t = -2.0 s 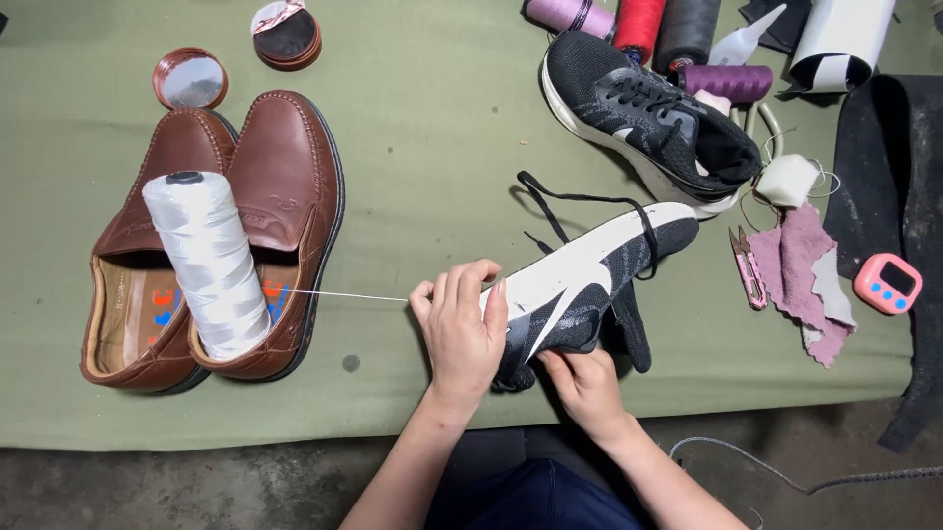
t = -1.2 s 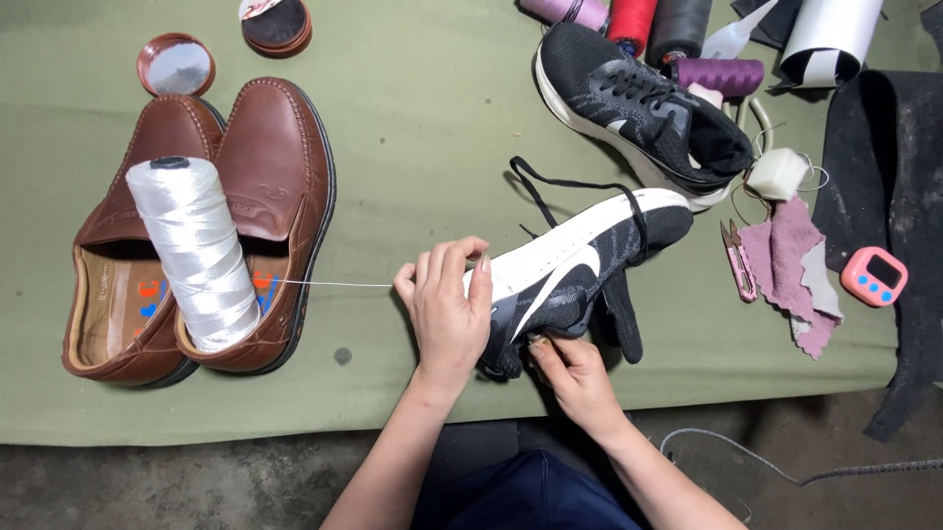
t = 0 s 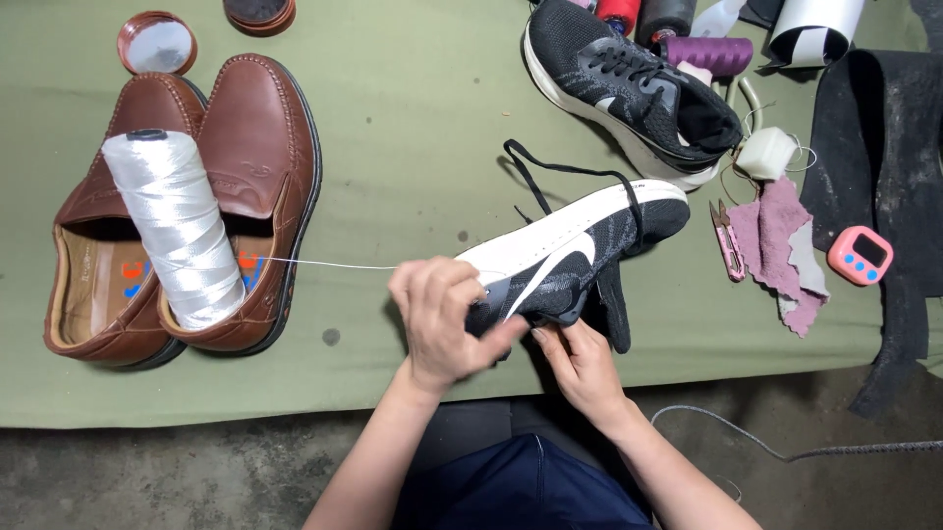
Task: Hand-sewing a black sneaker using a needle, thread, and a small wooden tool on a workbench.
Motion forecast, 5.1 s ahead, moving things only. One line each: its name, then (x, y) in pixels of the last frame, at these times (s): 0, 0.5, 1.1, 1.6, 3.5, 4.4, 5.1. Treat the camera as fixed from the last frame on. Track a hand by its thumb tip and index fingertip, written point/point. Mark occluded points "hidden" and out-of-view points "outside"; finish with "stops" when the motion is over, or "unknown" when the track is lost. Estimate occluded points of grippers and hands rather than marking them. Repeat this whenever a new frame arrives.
black sneaker with white sole: (567, 259) (558, 238) (551, 224) (543, 215) (509, 193) (511, 190) (523, 193)
wooden-handled sewing awl: (548, 330) (543, 323) (540, 321) (532, 312) (540, 282) stops
strand of white thread: (361, 266) (373, 254) (368, 246) (353, 242) (336, 239) stops
left hand: (527, 320)/(482, 296) (505, 290)/(469, 286) (490, 261)/(462, 256) (476, 246)/(452, 250) (428, 222)/(422, 226) (428, 223)/(422, 226) (460, 242)/(438, 234)
right hand: (542, 331)/(537, 327) (538, 327)/(534, 293) (540, 325)/(527, 290) (536, 321)/(526, 281) (941, 355)/outside (843, 316)/(873, 272) (733, 283)/(742, 253)

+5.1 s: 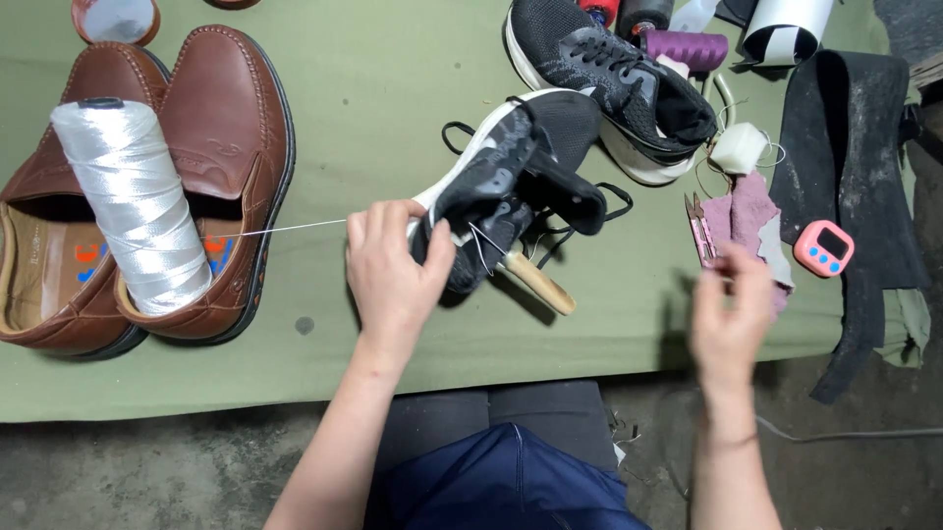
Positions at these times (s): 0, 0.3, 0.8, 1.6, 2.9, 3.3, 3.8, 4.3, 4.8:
black sneaker with white sole: (508, 180) (520, 190) (516, 188) (522, 199) (504, 188) (504, 186) (521, 184) (524, 179) (529, 184)
wooden-handled sewing awl: (533, 278) (528, 286) (517, 288) (511, 298) (599, 280) (636, 277) stops
strand of white thread: (321, 222) (354, 230) (347, 225) (340, 224) (326, 229) (327, 239) (358, 227) (366, 230) (366, 231)
left hand: (443, 228)/(421, 221) (475, 256)/(447, 237) (464, 248)/(437, 234) (433, 231)/(420, 233) (441, 217)/(423, 208) (438, 220)/(420, 218) (461, 237)/(442, 225) (462, 242)/(452, 220) (467, 243)/(459, 210)
right hand: (710, 274)/(719, 245) (517, 310)/(528, 257) (516, 295)/(511, 262) (520, 300)/(504, 275) (591, 286)/(597, 253) (631, 284)/(640, 256) (500, 252)/(486, 228) (476, 239)/(466, 226) (486, 234)/(477, 220)

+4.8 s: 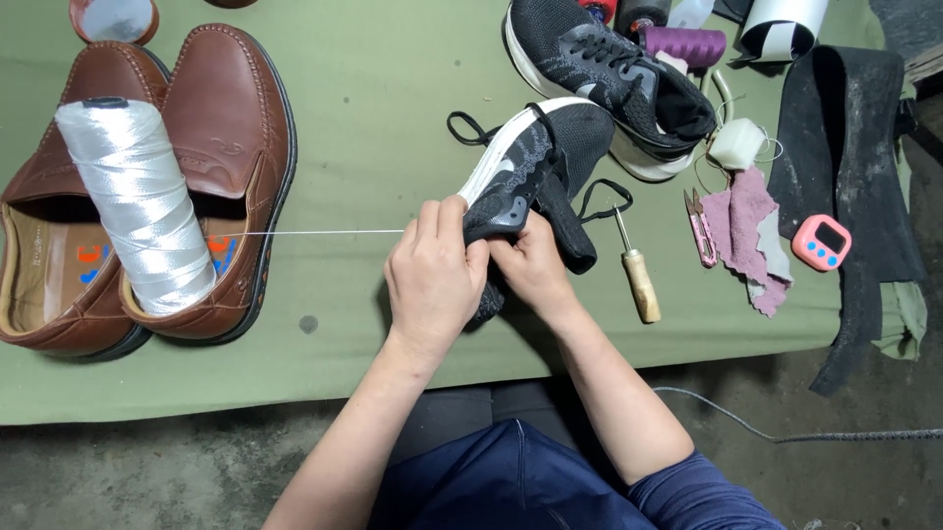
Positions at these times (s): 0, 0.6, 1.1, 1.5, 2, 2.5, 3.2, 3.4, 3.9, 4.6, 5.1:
black sneaker with white sole: (528, 183) (503, 174) (491, 175) (483, 171) (477, 173) (475, 173) (492, 173) (490, 172) (491, 171) (494, 169) (478, 182)
strand of white thread: (365, 231) (345, 233) (321, 234) (317, 236) (312, 234) (311, 229) (317, 230) (309, 230) (313, 228) (343, 226) (259, 233)
left hand: (466, 242)/(458, 210) (441, 232)/(431, 209) (420, 224)/(417, 204) (415, 219)/(416, 201) (410, 213)/(412, 199) (411, 212)/(413, 198) (425, 225)/(416, 205) (430, 230)/(422, 226) (430, 219)/(421, 225) (450, 227)/(446, 233) (431, 255)/(434, 206)
right hand: (485, 233)/(476, 219) (466, 216)/(456, 208) (476, 205)/(471, 192) (437, 211)/(440, 201) (445, 206)/(450, 210) (424, 208)/(429, 204) (437, 217)/(436, 221) (439, 211)/(438, 220) (441, 212)/(446, 217) (448, 207)/(447, 201) (502, 198)/(489, 195)

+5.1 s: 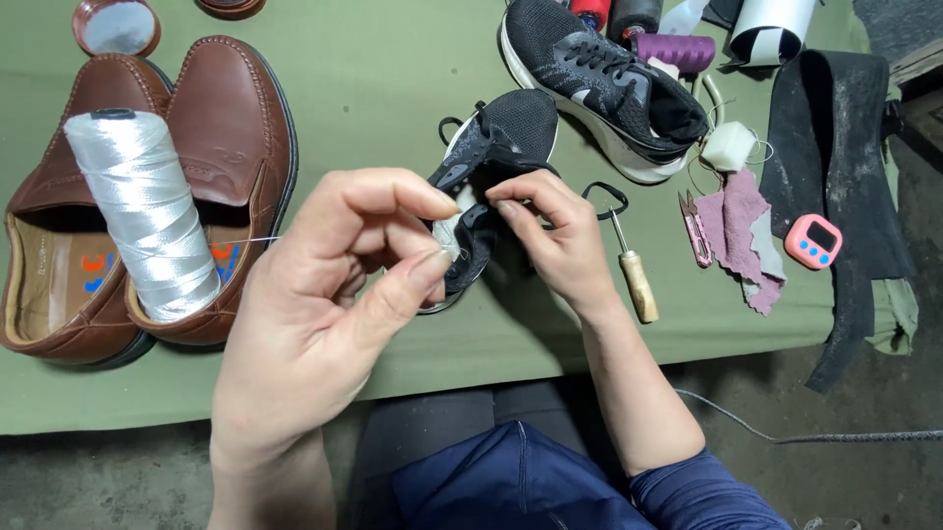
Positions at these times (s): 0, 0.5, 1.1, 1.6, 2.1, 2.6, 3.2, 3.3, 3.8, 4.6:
black sneaker with white sole: (491, 174) (491, 174) (479, 202) (481, 211) (465, 205) stops
strand of white thread: (268, 238) (393, 226) (410, 240) (402, 259) (410, 243) (347, 224) (326, 235) (326, 239) (302, 231) (522, 291)
left hand: (439, 257)/(441, 210) (388, 232)/(393, 207) (383, 220)/(392, 246) (388, 229)/(375, 256) (413, 260)/(402, 227) (407, 268)/(406, 273) (383, 218)/(394, 248) (381, 219)/(393, 248) (371, 253)/(368, 272) (422, 267)/(405, 256)
right hand: (503, 202)/(490, 198) (485, 237)/(478, 253) (552, 218)/(546, 252) (517, 240)/(509, 263) (469, 266)/(466, 261) (471, 263)/(481, 274) (479, 235)/(485, 265) (482, 233)/(487, 264) (487, 226)/(486, 256) (633, 329)/(613, 344)

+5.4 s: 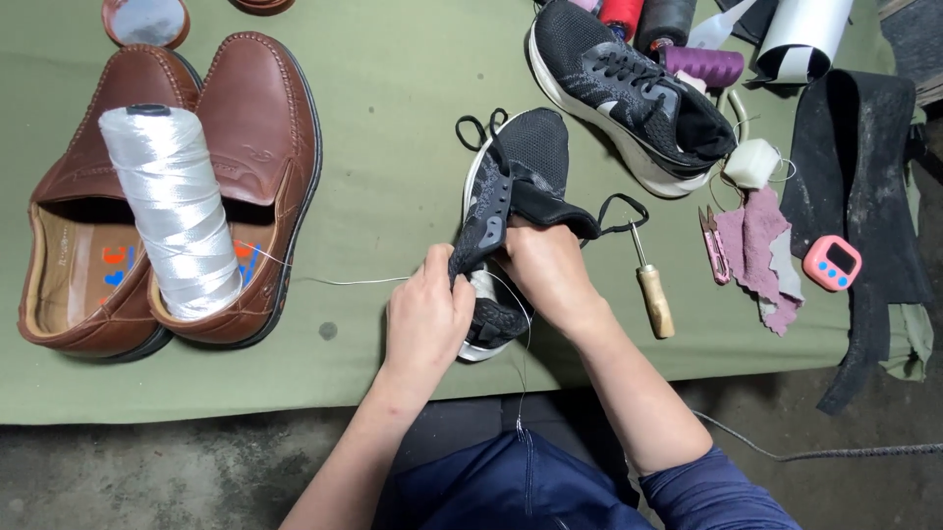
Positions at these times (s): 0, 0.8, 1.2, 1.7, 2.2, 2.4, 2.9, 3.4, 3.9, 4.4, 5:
black sneaker with white sole: (508, 213) (511, 223) (516, 216) (541, 204) (545, 202) (539, 210) (524, 241) (498, 235) (509, 239) (522, 261) (527, 270)
wooden-handled sewing awl: (653, 293) (653, 293) (653, 293) (653, 293) (653, 293) (653, 293) (653, 293) (694, 298) (534, 294) (543, 326) (547, 337)
strand of white thread: (383, 280) (379, 278) (372, 281) (373, 268) (389, 276) (384, 282) (370, 264) stops
left hand: (457, 278)/(453, 257) (463, 275)/(452, 259) (475, 266)/(456, 248) (464, 274)/(463, 243) (479, 277)/(483, 250) (473, 279)/(476, 254) (513, 338)/(462, 259) (449, 322)/(417, 236) (464, 312)/(421, 255) (492, 352)/(458, 311) (496, 361)/(467, 324)
right hand: (502, 249)/(503, 251) (589, 277)/(576, 268) (491, 281)/(500, 287) (496, 289)/(502, 276) (523, 276)/(535, 281) (519, 282)/(526, 287) (644, 279)/(662, 252) (676, 308)/(671, 295) (535, 315)/(533, 282) (553, 344)/(551, 312) (549, 354)/(549, 320)

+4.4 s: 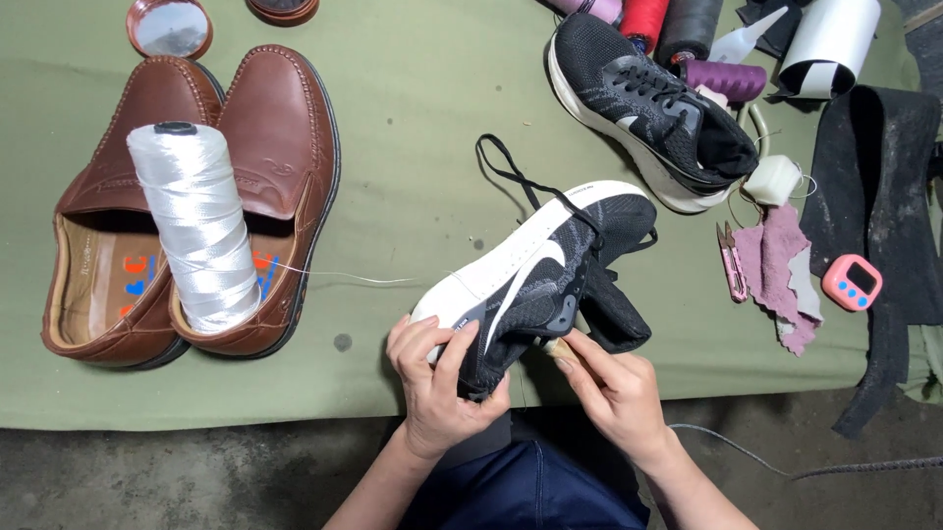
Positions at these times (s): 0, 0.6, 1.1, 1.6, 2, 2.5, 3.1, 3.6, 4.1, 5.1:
black sneaker with white sole: (538, 280) (542, 288) (506, 242) (516, 234) (519, 240) (510, 230) (494, 215) (497, 216) (524, 228) (547, 248)
wooden-handled sewing awl: (560, 350) (563, 362) (576, 320) (583, 316) (553, 305) (518, 300) (482, 258) (501, 254) (545, 291) (557, 320)
left hand: (504, 369)/(472, 328) (508, 379)/(480, 341) (458, 297)/(417, 232) (466, 239)/(447, 233) (423, 266)/(413, 221) (413, 252)/(415, 215) (420, 245)/(418, 201) (442, 251)/(422, 230) (494, 318)/(474, 285) (503, 341)/(495, 307)
right hand: (566, 362)/(564, 329) (561, 372)/(562, 337) (581, 330)/(576, 303) (577, 325)/(571, 297) (545, 309)/(541, 281) (518, 307)/(513, 282) (495, 262)/(485, 250) (504, 265)/(493, 253) (552, 302)/(545, 280) (556, 331)/(558, 308)

